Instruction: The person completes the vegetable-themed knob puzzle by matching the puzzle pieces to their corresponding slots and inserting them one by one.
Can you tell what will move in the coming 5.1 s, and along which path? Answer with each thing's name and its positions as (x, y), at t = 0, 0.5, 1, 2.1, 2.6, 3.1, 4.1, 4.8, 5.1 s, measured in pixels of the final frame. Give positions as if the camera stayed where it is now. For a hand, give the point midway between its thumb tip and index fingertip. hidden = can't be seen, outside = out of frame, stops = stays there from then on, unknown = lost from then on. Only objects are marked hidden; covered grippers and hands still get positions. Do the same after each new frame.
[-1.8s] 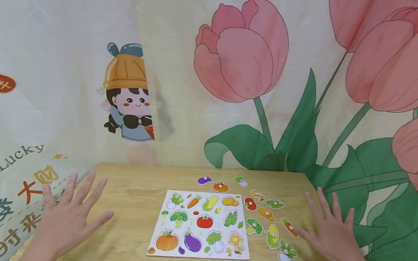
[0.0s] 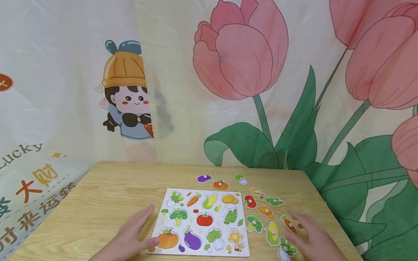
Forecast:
white radish puzzle piece: (286, 250) (286, 250) (286, 250) (284, 247) (263, 229) (227, 204) (204, 197) (192, 194) (186, 195)
left hand: (148, 218) (152, 225) stops
right hand: (272, 219) (271, 231) (270, 242) (271, 242) (252, 226) (217, 202) (197, 194) (185, 191) (179, 191)

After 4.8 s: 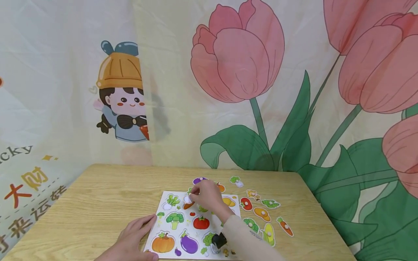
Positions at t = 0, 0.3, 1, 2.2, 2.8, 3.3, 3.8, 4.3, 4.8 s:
white radish puzzle piece: (189, 196) (182, 197) (172, 201) stops
right hand: (181, 194) (175, 194) (165, 197) (161, 199) stops

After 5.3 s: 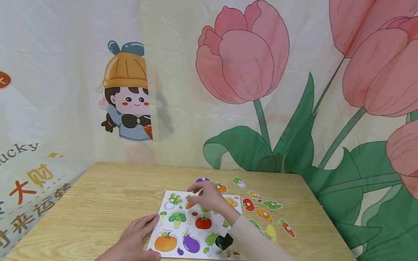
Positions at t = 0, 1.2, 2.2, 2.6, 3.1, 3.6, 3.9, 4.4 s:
orange carrot puzzle piece: (287, 228) (287, 228) (287, 228) (287, 228) (283, 223) (263, 213) (244, 210) (216, 204)
right hand: (178, 194) (258, 211) (274, 225) (274, 226) (269, 221) (251, 211) (232, 208) (205, 202)

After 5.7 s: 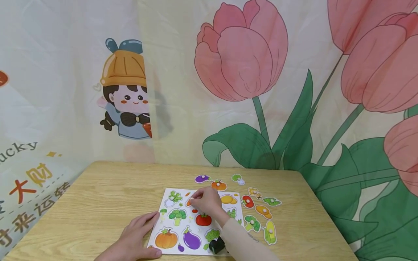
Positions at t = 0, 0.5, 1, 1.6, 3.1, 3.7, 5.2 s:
right hand: (181, 198) (181, 199) (181, 199) (182, 197) (242, 205) (257, 219) (258, 230)

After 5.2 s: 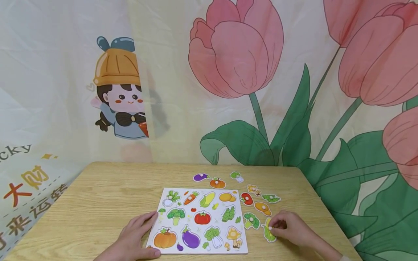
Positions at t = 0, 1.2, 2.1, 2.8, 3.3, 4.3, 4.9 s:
yellow corn puzzle piece: (269, 229) (262, 216) (239, 203) (221, 196) (210, 198) (205, 199) (205, 200)
right hand: (257, 227) (252, 214) (229, 201) (212, 193) (202, 194) (196, 197) (196, 197)

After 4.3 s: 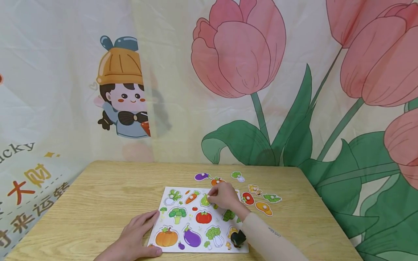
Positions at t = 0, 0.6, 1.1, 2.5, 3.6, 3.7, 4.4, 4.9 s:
right hand: (198, 196) (198, 196) (198, 196) (213, 199) (247, 204) (250, 204) stops

